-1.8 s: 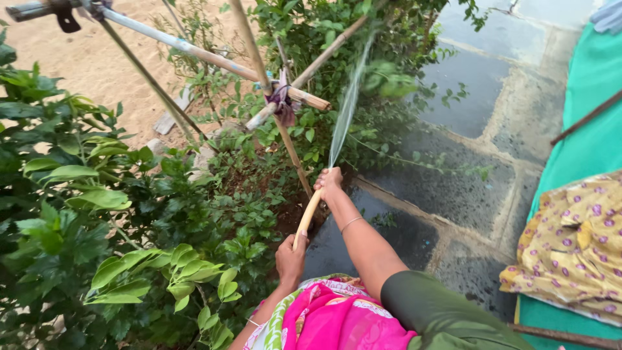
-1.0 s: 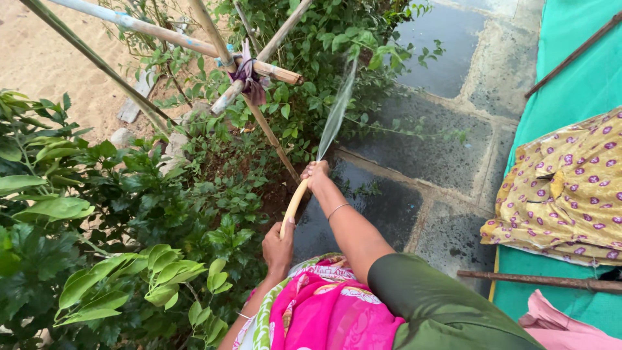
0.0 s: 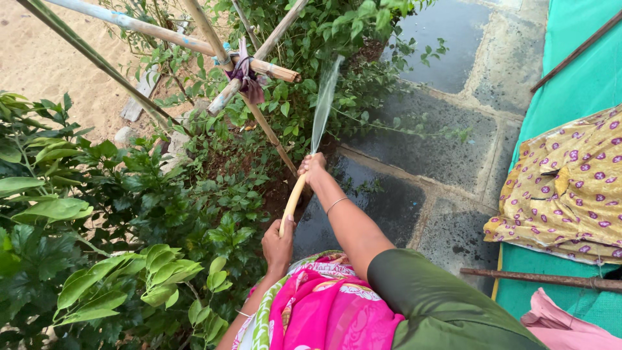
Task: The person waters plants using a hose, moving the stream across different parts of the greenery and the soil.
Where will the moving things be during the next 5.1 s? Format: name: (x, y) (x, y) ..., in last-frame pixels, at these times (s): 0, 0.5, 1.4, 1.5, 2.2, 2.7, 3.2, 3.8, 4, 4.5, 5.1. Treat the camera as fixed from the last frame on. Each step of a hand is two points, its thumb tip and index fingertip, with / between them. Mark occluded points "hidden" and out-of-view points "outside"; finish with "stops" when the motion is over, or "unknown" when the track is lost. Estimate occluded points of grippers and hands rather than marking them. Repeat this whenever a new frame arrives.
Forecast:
pale yellow garden hose: (294, 200) (295, 200) (294, 195) (294, 195) (285, 202) (278, 213) (282, 210) (288, 198) (289, 199) (284, 204) (270, 223)
left hand: (289, 217)/(292, 227) (291, 218)/(293, 227) (289, 214)/(291, 226) (289, 215)/(291, 226) (278, 222)/(281, 235) (270, 236)/(273, 248) (272, 233)/(275, 245) (282, 219)/(283, 230) (284, 218)/(285, 230) (277, 224)/(278, 236) (258, 245)/(259, 258)
right hand: (312, 157)/(310, 157) (311, 156)/(309, 156) (313, 149)/(310, 152) (314, 150)/(311, 152) (304, 155)/(301, 157) (301, 161)/(297, 164) (305, 159)/(300, 163) (310, 152)/(304, 156) (310, 155)/(305, 158) (306, 160)/(301, 163) (297, 180)/(293, 181)

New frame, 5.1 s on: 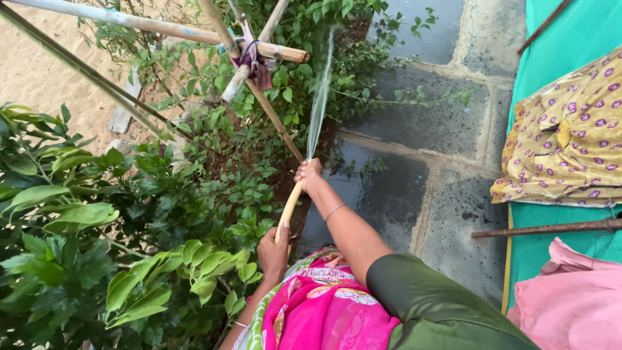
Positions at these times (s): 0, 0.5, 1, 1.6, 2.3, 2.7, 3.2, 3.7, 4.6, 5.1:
pale yellow garden hose: (291, 204) (291, 199) (307, 185) (313, 174) (316, 167) (321, 168) (320, 172) (319, 173) (310, 172) (306, 170)
left hand: (285, 224)/(287, 238) (286, 219)/(288, 231) (305, 202)/(306, 214) (313, 190)/(314, 201) (316, 185)/(316, 198) (320, 186)/(320, 199) (319, 190)/(320, 204) (319, 191)/(320, 204) (311, 190)/(313, 204) (307, 190)/(310, 205)
right hand: (309, 161)/(306, 163) (309, 155)/(306, 157) (320, 145)/(318, 147) (324, 134)/(321, 136) (336, 120)/(331, 123) (340, 120)/(334, 125) (339, 124)/(332, 129) (337, 127)/(332, 130) (322, 121)/(317, 127) (316, 118)/(312, 124)

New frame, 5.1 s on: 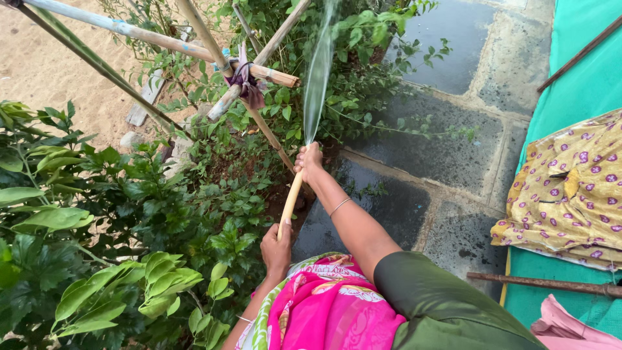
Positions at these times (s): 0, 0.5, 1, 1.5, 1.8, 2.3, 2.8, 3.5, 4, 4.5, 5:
pale yellow garden hose: (292, 197) (291, 197) (290, 196) (287, 196) (286, 195) (283, 195) (281, 194) (281, 192) (280, 192) (277, 195) (272, 197)
left hand: (287, 221)/(289, 235) (286, 220)/(289, 234) (286, 219)/(287, 233) (283, 219)/(285, 232) (282, 218)/(284, 233) (279, 218)/(281, 230) (277, 216)/(279, 230) (277, 214)/(278, 228) (276, 214)/(278, 229) (270, 216)/(274, 227) (263, 221)/(266, 233)
right hand: (310, 145)/(305, 151) (309, 143)/(304, 150) (306, 143)/(301, 149) (306, 142)/(300, 149) (305, 143)/(300, 148) (302, 142)/(296, 147) (300, 141)/(295, 146) (302, 139)/(296, 145) (299, 140)/(294, 145) (300, 141)/(295, 146) (296, 146)/(291, 150)

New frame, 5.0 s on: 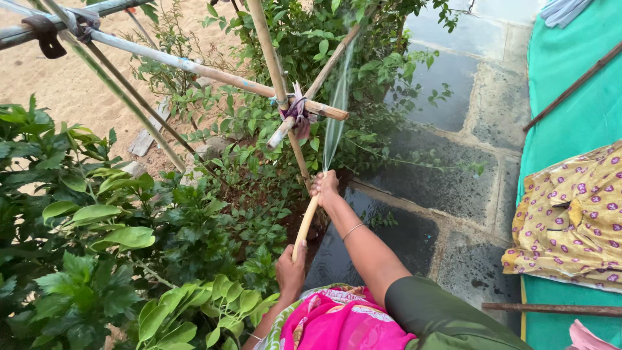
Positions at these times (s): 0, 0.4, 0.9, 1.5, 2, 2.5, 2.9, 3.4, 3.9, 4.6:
right hand: (325, 173)/(321, 177) (321, 175)/(316, 178) (320, 175)/(316, 180) (321, 174)/(316, 179) (323, 174)/(318, 179) (325, 176)/(319, 180) (323, 177)/(318, 182) (322, 182)/(319, 185) (321, 185)/(319, 187) (323, 190)/(320, 190)

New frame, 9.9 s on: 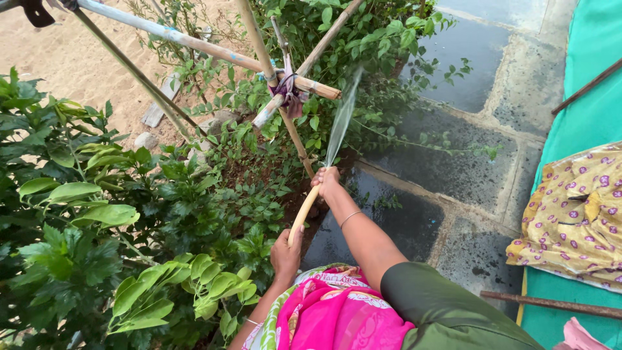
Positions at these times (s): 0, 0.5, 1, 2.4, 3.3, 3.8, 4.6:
pale yellow garden hose: (304, 208) (311, 204) (323, 202) (272, 235) (252, 262) (255, 267) (345, 226)
left hand: (301, 227)/(299, 239) (310, 222)/(308, 230) (323, 219)/(320, 231) (270, 262)/(272, 272) (248, 288)/(250, 291) (248, 299)/(249, 307) (351, 249)/(351, 261)
right hand: (326, 170)/(324, 169) (331, 163)/(328, 163) (341, 161)/(339, 162) (284, 183)/(283, 186) (268, 203)/(265, 206) (270, 206)/(268, 209) (340, 181)/(341, 183)

